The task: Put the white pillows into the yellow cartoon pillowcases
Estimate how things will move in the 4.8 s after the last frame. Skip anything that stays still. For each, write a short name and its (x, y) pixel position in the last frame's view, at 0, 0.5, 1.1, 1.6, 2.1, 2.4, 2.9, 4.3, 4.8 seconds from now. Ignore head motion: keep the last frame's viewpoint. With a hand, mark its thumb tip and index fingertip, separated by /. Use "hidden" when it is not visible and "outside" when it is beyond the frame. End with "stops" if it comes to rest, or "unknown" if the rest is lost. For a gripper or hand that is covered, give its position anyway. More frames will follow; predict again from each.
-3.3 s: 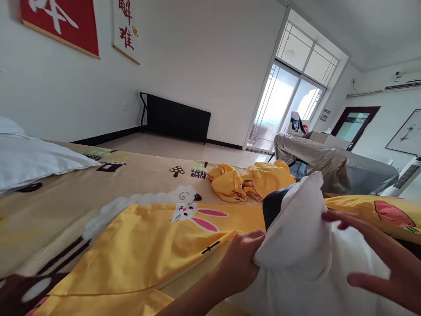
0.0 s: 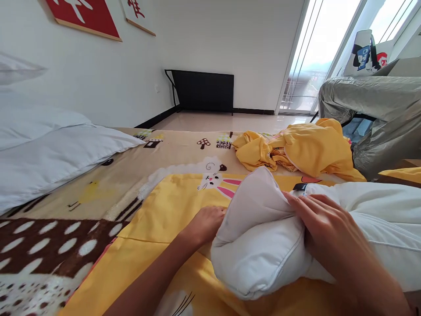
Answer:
white pillow with navy trim: (335, 228) (317, 240) (314, 255) (320, 255) (324, 250) (332, 248) (341, 238) (373, 255) (381, 259)
yellow rabbit pillowcase: (181, 237) (171, 240) (163, 251) (160, 251) (176, 243) (184, 241) (192, 262) outside hidden
left hand: (224, 225)/(223, 228) (220, 212)/(214, 215) (220, 206)/(222, 203) (239, 218)/(237, 218) (235, 259)/(254, 256) (237, 241)/(252, 229) (198, 203)/(201, 201) (226, 234)/(237, 215) (236, 289)/(262, 257)
right hand: (313, 220)/(283, 200) (270, 229)/(250, 209) (248, 271)/(240, 248) (249, 275)/(242, 252) (242, 278)/(235, 260) (238, 260)/(235, 247) (251, 220)/(235, 204) (238, 253)/(232, 227) (237, 227)/(234, 223)

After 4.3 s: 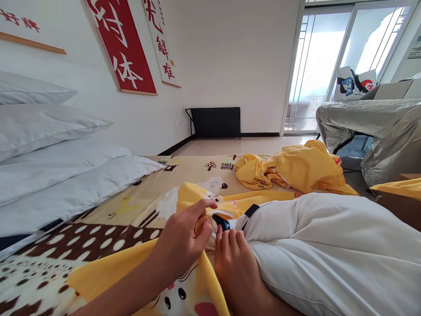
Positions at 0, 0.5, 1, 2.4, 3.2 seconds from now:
white pillow with navy trim: (322, 250) (326, 252) hidden (312, 260) (291, 234)
yellow rabbit pillowcase: (184, 268) (159, 274) (173, 274) (181, 229) (196, 227)
left hand: (205, 220)/(214, 210) (204, 243)/(220, 229) (203, 212)/(213, 202) (236, 195)/(243, 184) (213, 208)/(220, 200)
right hand: (221, 245)/(218, 227) (222, 226)/(222, 226) unknown

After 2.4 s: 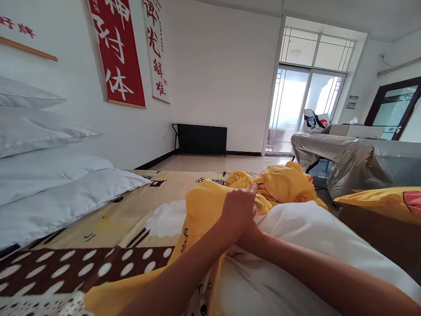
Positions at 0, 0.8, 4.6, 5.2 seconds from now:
white pillow with navy trim: (303, 250) (284, 236) (304, 244) (304, 242)
yellow rabbit pillowcase: (201, 233) (200, 239) (217, 236) (215, 233)
left hand: (246, 201)/(249, 194) (216, 219)/(221, 213) (194, 209)/(197, 205) (192, 217)/(193, 210)
right hand: (223, 235)/(222, 226) (230, 229)/(228, 218) (247, 253)/(242, 249) (247, 251)/(240, 249)

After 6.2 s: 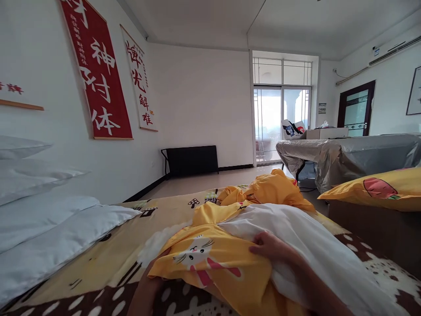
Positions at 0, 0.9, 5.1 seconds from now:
yellow rabbit pillowcase: (214, 255) (205, 229) (208, 219)
right hand: (252, 252)/(258, 253) (192, 234)/(192, 233) (198, 228)/(200, 234)

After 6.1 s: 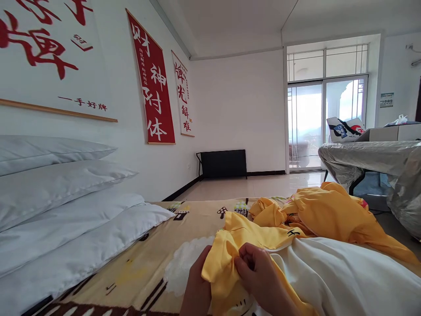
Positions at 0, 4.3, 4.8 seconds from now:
yellow rabbit pillowcase: (243, 250) (248, 263) (248, 265)
right hand: (235, 257)/(241, 269) (236, 294)/(226, 287) (231, 291)/(223, 286)

